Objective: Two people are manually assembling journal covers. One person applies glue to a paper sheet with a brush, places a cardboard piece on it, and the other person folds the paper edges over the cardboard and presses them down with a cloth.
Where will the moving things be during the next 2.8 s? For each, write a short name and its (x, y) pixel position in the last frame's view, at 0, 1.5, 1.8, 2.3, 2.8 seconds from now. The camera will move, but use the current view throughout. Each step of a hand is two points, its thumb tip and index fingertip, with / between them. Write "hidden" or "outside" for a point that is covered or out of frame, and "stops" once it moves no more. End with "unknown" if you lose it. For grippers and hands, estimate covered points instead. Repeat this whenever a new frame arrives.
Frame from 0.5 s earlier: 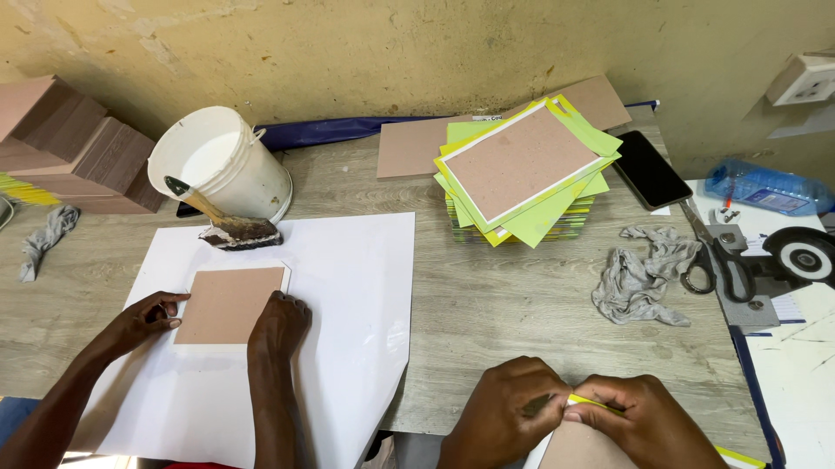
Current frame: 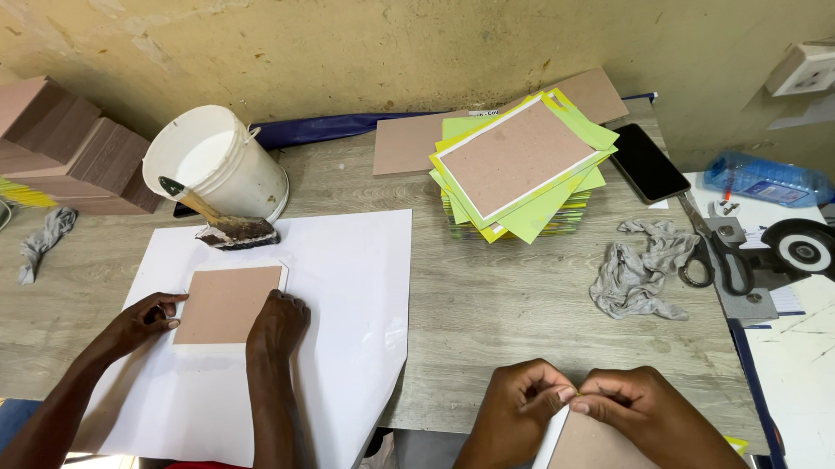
cardboard cover with green-yellow paper edges: (600, 449) (532, 359) (529, 368) (525, 369) (527, 383)
crumpled grey cloth: (639, 271) (639, 271) (639, 271) (639, 271) (606, 266)
left hand: (571, 389)/(569, 400) (498, 310)/(496, 288) (516, 311)/(498, 279) (541, 320)/(535, 290) (522, 342)/(545, 331)
right hand: (568, 401)/(593, 424) (564, 287)/(559, 295) (548, 314)/(555, 296) (546, 333)/(558, 305) (565, 305)/(561, 295)

